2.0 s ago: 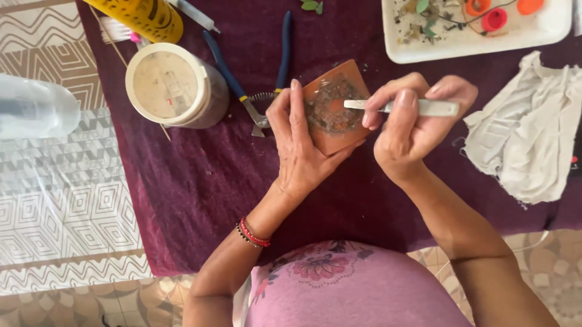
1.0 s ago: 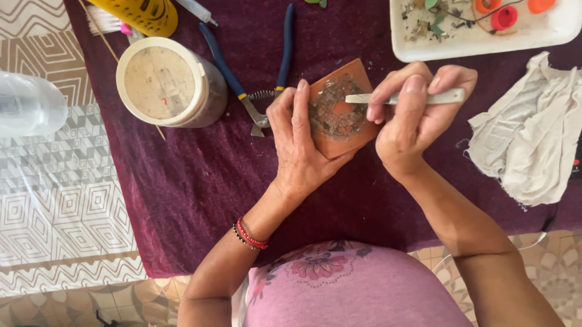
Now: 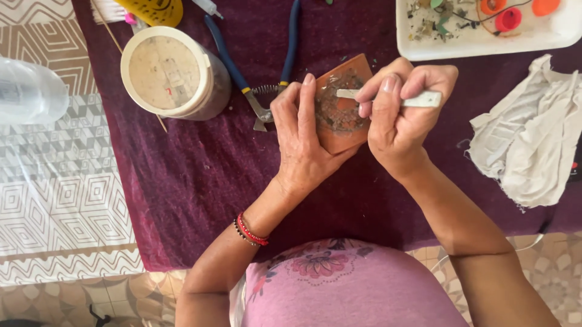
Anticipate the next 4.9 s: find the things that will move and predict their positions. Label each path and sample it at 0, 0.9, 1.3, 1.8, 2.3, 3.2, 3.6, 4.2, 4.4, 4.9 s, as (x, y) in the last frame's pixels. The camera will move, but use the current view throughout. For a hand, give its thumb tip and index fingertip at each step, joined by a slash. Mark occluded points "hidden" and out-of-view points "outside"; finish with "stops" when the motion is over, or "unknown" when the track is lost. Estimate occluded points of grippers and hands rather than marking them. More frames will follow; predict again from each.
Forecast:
metal tweezers: (389, 96) (387, 91) (398, 96) (383, 101) (386, 107) (390, 97) (401, 93) (388, 90) (403, 91) (401, 89)
right hand: (391, 75)/(407, 92) (387, 71)/(401, 86) (400, 77)/(408, 89) (386, 82)/(399, 97) (392, 88)/(403, 102) (390, 77)/(403, 92) (402, 71)/(412, 86) (390, 71)/(403, 85) (402, 70)/(415, 84) (404, 68)/(414, 81)

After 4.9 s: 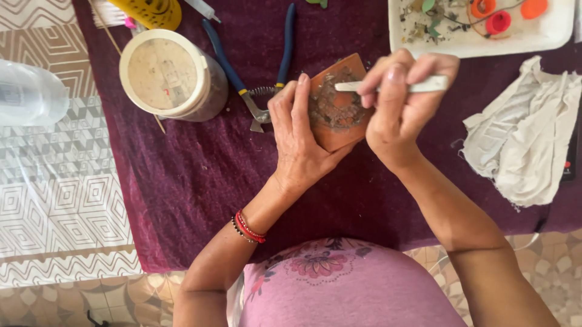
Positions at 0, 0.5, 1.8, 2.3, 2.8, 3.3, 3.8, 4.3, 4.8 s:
small terracotta pot: (338, 103) (337, 102) (423, 19) (435, 10) (424, 9) (356, 106) (344, 116) stops
metal tweezers: (391, 85) (385, 84) hidden hidden hidden (428, 36) (388, 66) stops
left hand: (359, 131)/(301, 80) (360, 130)/(301, 79) (418, 28)/outside (396, 22)/(423, 14) (430, 36)/outside (352, 146)/(330, 63) (354, 104)/(334, 81) (344, 93)/(341, 81) (335, 95)/(336, 96)
right hand: (393, 65)/(403, 77) (388, 64)/(398, 76) outside/(564, 13) unknown

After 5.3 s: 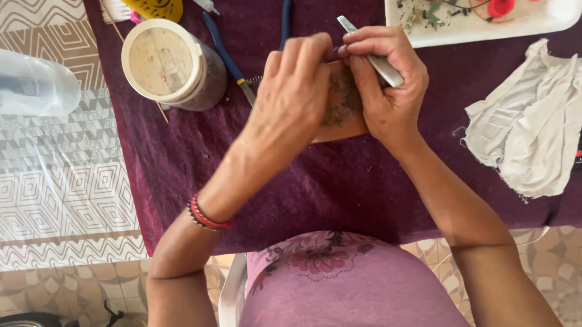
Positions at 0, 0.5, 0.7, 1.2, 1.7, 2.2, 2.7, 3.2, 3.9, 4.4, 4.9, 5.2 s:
metal tweezers: (370, 51) (370, 50) (369, 50) (372, 49) (373, 50) (372, 50) (373, 50) (376, 50) (375, 50) (396, 57) (381, 21) (378, 21)
left hand: (328, 79)/(325, 74) (322, 77)/(320, 81) (321, 79)/(316, 87) (309, 79)/(307, 78) (330, 89)/(330, 78) (332, 80)/(325, 74) (326, 81)/(321, 82) (297, 73)/(299, 77) (331, 97)/(324, 75) (318, 95)/(314, 71) (344, 145)/(324, 86) (345, 147)/(324, 88)
right hand: (354, 50)/(348, 52) (353, 51)/(349, 50) (352, 49)/(348, 51) (352, 49)/(351, 51) (355, 52)/(353, 51) (353, 50)/(350, 51) (353, 50)/(352, 52) (361, 50)/(360, 48) (362, 51)/(356, 52) (412, 54)/(414, 54) outside outside

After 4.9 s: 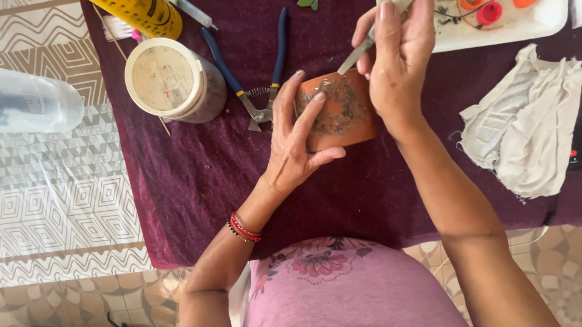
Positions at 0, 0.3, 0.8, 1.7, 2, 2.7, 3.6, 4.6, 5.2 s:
left hand: (342, 153)/(321, 96) (343, 154)/(320, 99) (347, 154)/(324, 98) (352, 152)/(317, 101) (352, 151)/(321, 99) (352, 151)/(321, 99) (352, 151)/(323, 99) (358, 149)/(328, 98) (357, 149)/(327, 98)
right hand: (389, 2)/outside (377, 4)/outside (368, 10)/(370, 7) (377, 14)/(382, 10) (359, 22)/(361, 24) (367, 24)/(365, 27) (358, 23)/(367, 24) (362, 23)/(363, 25) (365, 24)/(369, 24)

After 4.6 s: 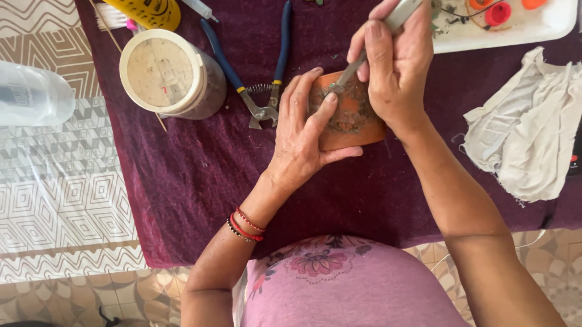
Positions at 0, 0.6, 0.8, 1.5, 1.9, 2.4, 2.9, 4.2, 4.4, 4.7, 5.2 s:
small terracotta pot: (346, 110) (347, 109) (346, 111) (346, 109) (345, 110) (408, 53) (436, 52) (343, 122) stops
metal tweezers: (377, 41) (383, 42) (375, 49) (393, 41) (390, 41) hidden hidden (377, 50) (367, 52) stops
left hand: (363, 151)/(335, 98) (361, 151)/(334, 98) (361, 152)/(334, 98) (360, 151)/(334, 98) (361, 157)/(334, 97) (402, 86)/(383, 7) (447, 87)/outside (362, 161)/(284, 83) (363, 159)/(289, 82) stops
right hand: (375, 20)/(375, 22) (378, 22)/(382, 22) (370, 32)/(371, 34) (390, 22)/(386, 24) (391, 18)/(387, 22) outside unknown

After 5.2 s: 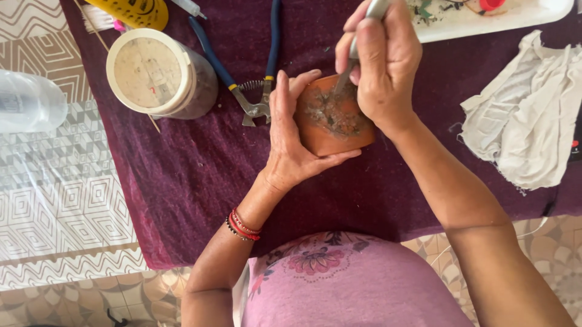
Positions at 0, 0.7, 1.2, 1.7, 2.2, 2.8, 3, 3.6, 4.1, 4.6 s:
metal tweezers: (358, 45) (361, 41) (350, 42) (344, 52) (344, 54) (344, 54) (342, 60) (341, 66) (350, 46) (349, 55)
right hand: (369, 21)/(354, 31) (375, 14)/(361, 23) (360, 14)/(352, 20) (340, 33)/(336, 40) (339, 38)/(336, 42) (337, 38)/(334, 44) (336, 44)/(331, 52) (340, 45)/(331, 55) (350, 28)/(342, 40) (354, 27)/(342, 38)

